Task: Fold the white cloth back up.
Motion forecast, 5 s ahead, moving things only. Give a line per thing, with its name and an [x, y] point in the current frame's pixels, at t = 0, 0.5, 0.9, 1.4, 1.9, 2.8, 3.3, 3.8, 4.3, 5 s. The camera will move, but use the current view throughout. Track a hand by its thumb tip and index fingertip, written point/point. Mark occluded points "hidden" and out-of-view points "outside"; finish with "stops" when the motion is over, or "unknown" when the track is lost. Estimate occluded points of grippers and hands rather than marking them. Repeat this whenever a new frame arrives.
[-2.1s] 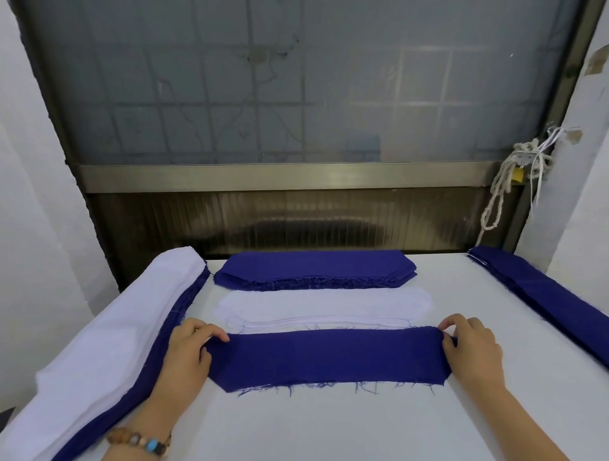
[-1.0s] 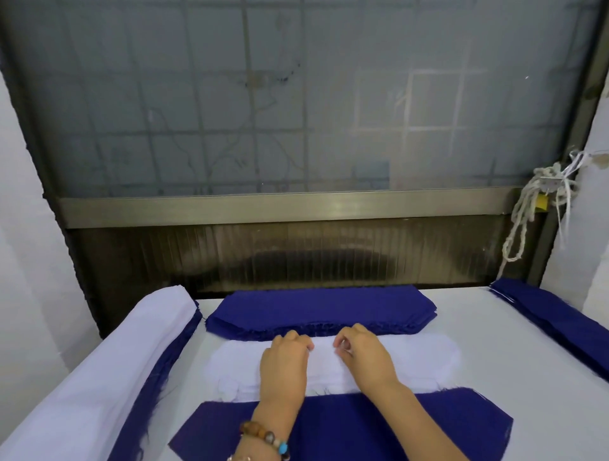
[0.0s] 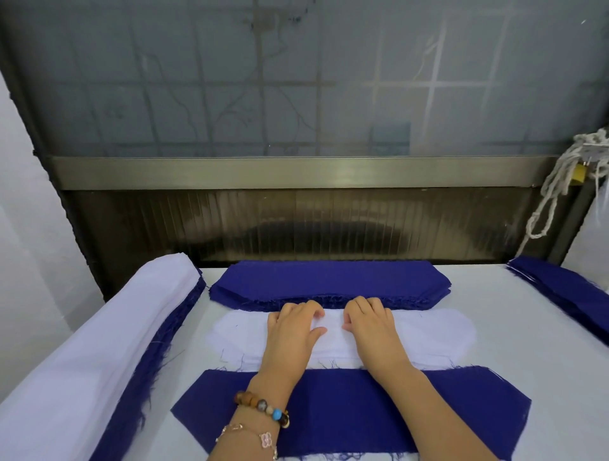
thin white cloth strip: [339, 336] [339, 336] [339, 334] [339, 335] [340, 333] [349, 331] [354, 328] [342, 398] [348, 404] [346, 398]
left hand: [325, 321]/[325, 310] [329, 322]/[327, 308] [328, 321]/[325, 320] [330, 328]/[324, 317] [319, 330]/[299, 318] [235, 309]/[232, 324] [227, 301]/[225, 307] [202, 373]/[196, 397] [209, 388]/[200, 370] [201, 394]/[200, 374]
right hand: [346, 317]/[343, 316] [336, 322]/[334, 318] [330, 323]/[338, 310] [336, 322]/[325, 310] [403, 324]/[404, 316] [455, 316]/[461, 319] [481, 315]/[487, 308] [494, 379]/[491, 376] [503, 392]/[505, 367] [511, 398]/[503, 373]

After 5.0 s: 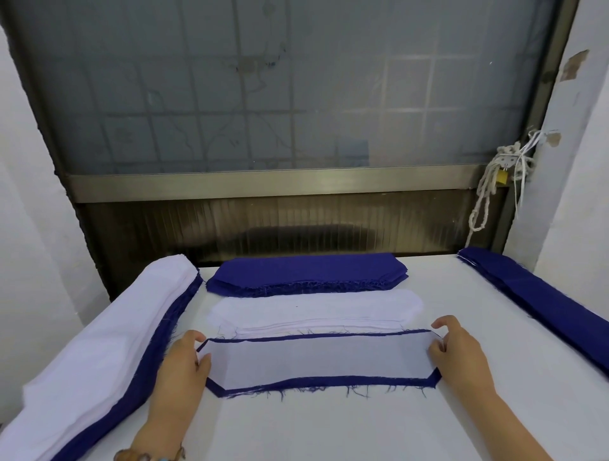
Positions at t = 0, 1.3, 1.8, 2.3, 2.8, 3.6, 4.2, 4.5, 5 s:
left hand: [204, 356]/[203, 341] [284, 303]/[276, 304] [285, 301]/[279, 301] [276, 291]/[272, 292] [276, 293]/[272, 293] [274, 296]/[271, 292] [267, 309]/[268, 306] [264, 307]/[263, 305] [230, 297]/[231, 303]
right hand: [442, 347]/[437, 329] [336, 301]/[339, 301] [337, 299]/[339, 299] [335, 299]/[332, 282] [336, 298]/[336, 290] [342, 303]/[338, 294] [391, 292]/[393, 284] [404, 300]/[407, 300] [406, 289]/[410, 286]

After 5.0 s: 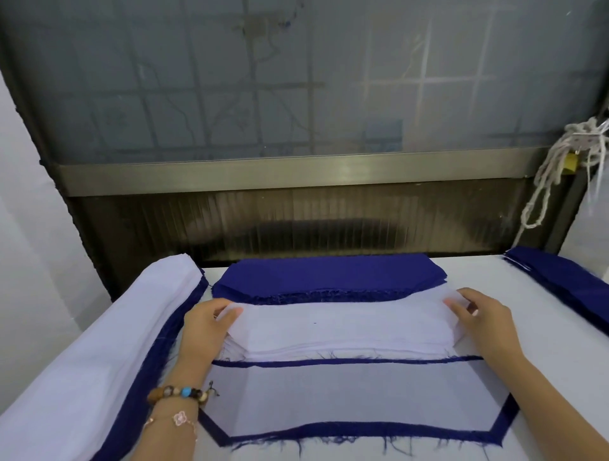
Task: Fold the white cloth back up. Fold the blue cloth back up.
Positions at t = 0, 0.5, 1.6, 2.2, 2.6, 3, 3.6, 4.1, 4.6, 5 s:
thin white cloth strip: [343, 324] [341, 317] [342, 383] stops
left hand: [237, 308]/[238, 314] [223, 296]/[222, 300] [209, 387]/[211, 369] [201, 398]/[220, 367] [198, 392]/[221, 379] [217, 404]/[250, 390] [249, 340]/[261, 338] [299, 274]/[299, 270] [300, 264]/[294, 258] [302, 264]/[296, 268]
right hand: [448, 301]/[453, 297] [467, 304]/[477, 313] [491, 380]/[494, 368] [493, 378]/[484, 372] [496, 378]/[485, 374] [481, 380]/[474, 380] [446, 347]/[441, 349] [343, 272]/[338, 268] [333, 262]/[338, 260] [333, 262]/[336, 260]

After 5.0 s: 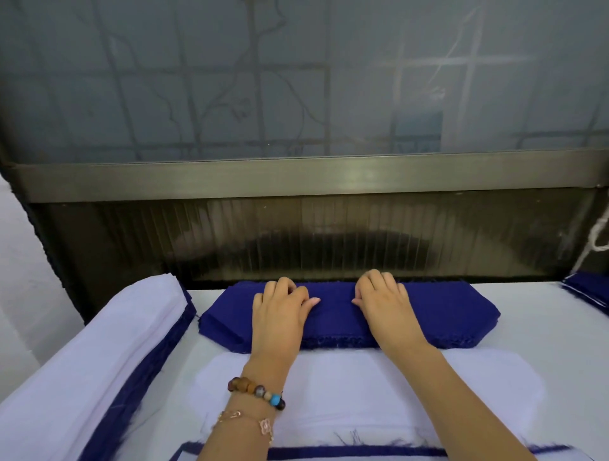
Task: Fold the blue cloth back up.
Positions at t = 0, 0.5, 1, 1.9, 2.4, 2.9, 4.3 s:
blue cloth strip: [346, 309] [346, 310] [344, 309] [344, 305] [342, 308] [342, 307] [372, 439]
left hand: [313, 293]/[304, 296] [312, 297]/[308, 275] [317, 297]/[314, 296] [308, 288]/[308, 288] [252, 294]/[241, 289] [243, 296]/[232, 285] [193, 441]/[180, 446]
right hand: [352, 291]/[355, 288] [354, 294]/[354, 294] [344, 298]/[346, 295] [350, 296]/[349, 283] [441, 296]/[440, 286] [459, 296]/[468, 289] [608, 457]/[592, 449]

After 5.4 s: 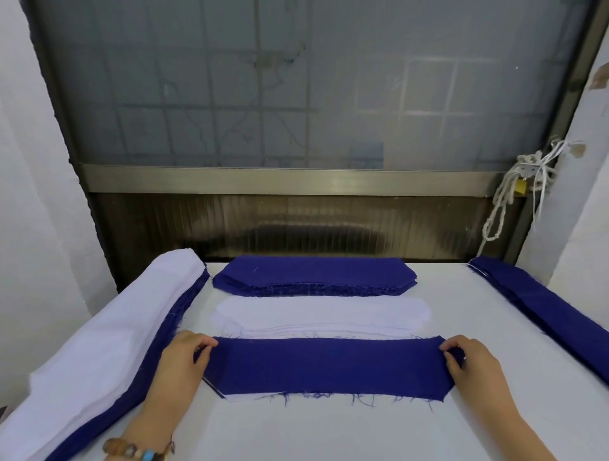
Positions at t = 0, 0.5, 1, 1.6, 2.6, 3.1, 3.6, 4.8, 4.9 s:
left hand: [205, 352]/[216, 347] [226, 340]/[236, 335] [278, 277]/[283, 262] [298, 256]/[295, 260] [308, 262]/[301, 264] [307, 262]/[304, 257] [303, 256]/[300, 261] [246, 260]/[236, 259] [244, 259]/[235, 263]
right hand: [452, 357]/[441, 352] [448, 353]/[435, 345] [366, 286]/[358, 275] [321, 261]/[322, 254] [319, 263]/[321, 262] [318, 263]/[317, 251] [321, 260]/[326, 260] [384, 265]/[397, 260] [386, 266]/[398, 266]

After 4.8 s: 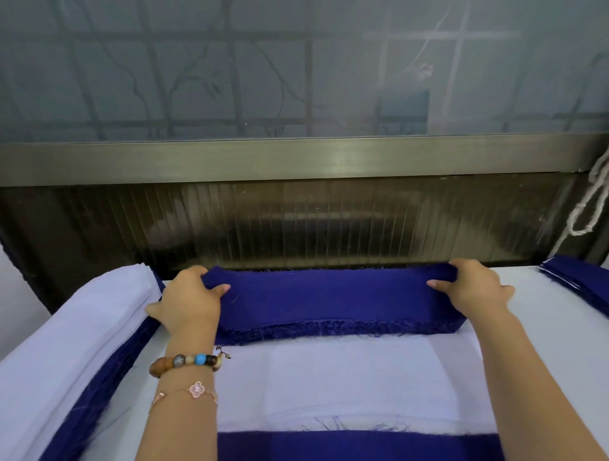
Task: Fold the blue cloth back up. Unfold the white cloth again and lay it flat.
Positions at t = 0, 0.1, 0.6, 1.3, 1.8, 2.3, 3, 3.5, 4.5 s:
blue cloth strip: [331, 296] [331, 295] [338, 273] [363, 425] outside outside outside stops
left hand: [223, 281]/[208, 279] [220, 279]/[206, 285] [208, 251]/[202, 262] [160, 377]/[141, 396] [163, 451]/[149, 429] [140, 459]/[147, 442] outside/[153, 456] outside [339, 356]/[341, 334]
right hand: [429, 278]/[446, 269] [432, 280]/[450, 281] [457, 244]/[469, 249] [561, 387]/[573, 390] [571, 443]/[578, 460] [590, 459]/[584, 437] [584, 452]/[569, 445] outside [353, 348]/[348, 340]

